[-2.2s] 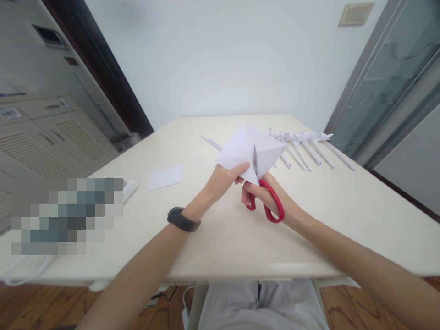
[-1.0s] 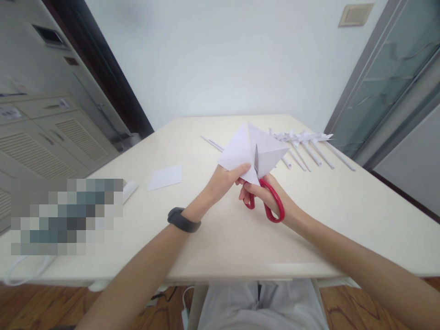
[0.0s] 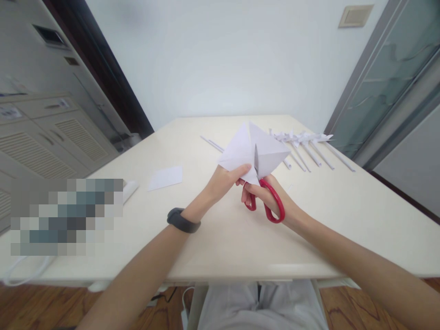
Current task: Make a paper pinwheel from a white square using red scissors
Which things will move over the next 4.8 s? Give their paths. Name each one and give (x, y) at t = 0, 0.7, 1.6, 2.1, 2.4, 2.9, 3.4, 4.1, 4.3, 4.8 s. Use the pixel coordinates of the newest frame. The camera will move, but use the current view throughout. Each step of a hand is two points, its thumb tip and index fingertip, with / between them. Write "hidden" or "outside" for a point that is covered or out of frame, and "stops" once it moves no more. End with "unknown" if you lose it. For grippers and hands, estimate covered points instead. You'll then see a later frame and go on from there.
white paper square: (252, 150) (253, 152) (253, 154) (254, 154) (253, 155) (253, 155) (248, 148) (237, 150) (242, 157) (245, 159)
red-handled scissors: (261, 186) (261, 186) (261, 187) (261, 187) (261, 186) (261, 186) (261, 187) (259, 195) (257, 196) (257, 198)
left hand: (250, 165)/(245, 176) (251, 167)/(246, 178) (251, 167)/(245, 177) (252, 168)/(246, 178) (252, 167)/(246, 176) (252, 167)/(247, 176) (246, 162)/(241, 172) (237, 153)/(238, 152) (245, 159)/(245, 153) (248, 164)/(249, 153)
right hand: (246, 186)/(240, 187) (245, 184)/(239, 188) (248, 188)/(242, 191) (249, 190)/(242, 192) (250, 190)/(241, 188) (250, 191)/(245, 194) (244, 186)/(242, 183) (258, 197)/(249, 187) (260, 201)/(250, 191) (259, 199)/(250, 192)

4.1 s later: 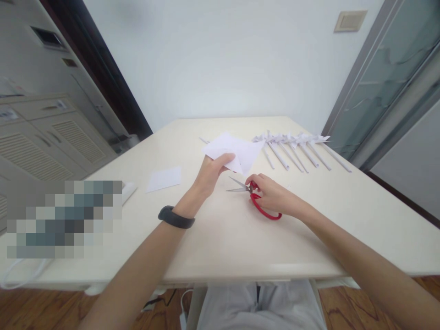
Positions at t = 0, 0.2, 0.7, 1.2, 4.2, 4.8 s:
white paper square: (235, 151) (240, 158) (243, 160) (244, 162) (245, 164) (247, 165)
red-handled scissors: (256, 195) (255, 197) (254, 199) (254, 199) (271, 212) (271, 212)
left hand: (235, 155)/(236, 153) (242, 161)/(243, 154) (245, 165)/(247, 155) (248, 167)/(248, 159) (247, 169)/(249, 159) (248, 171)/(251, 160)

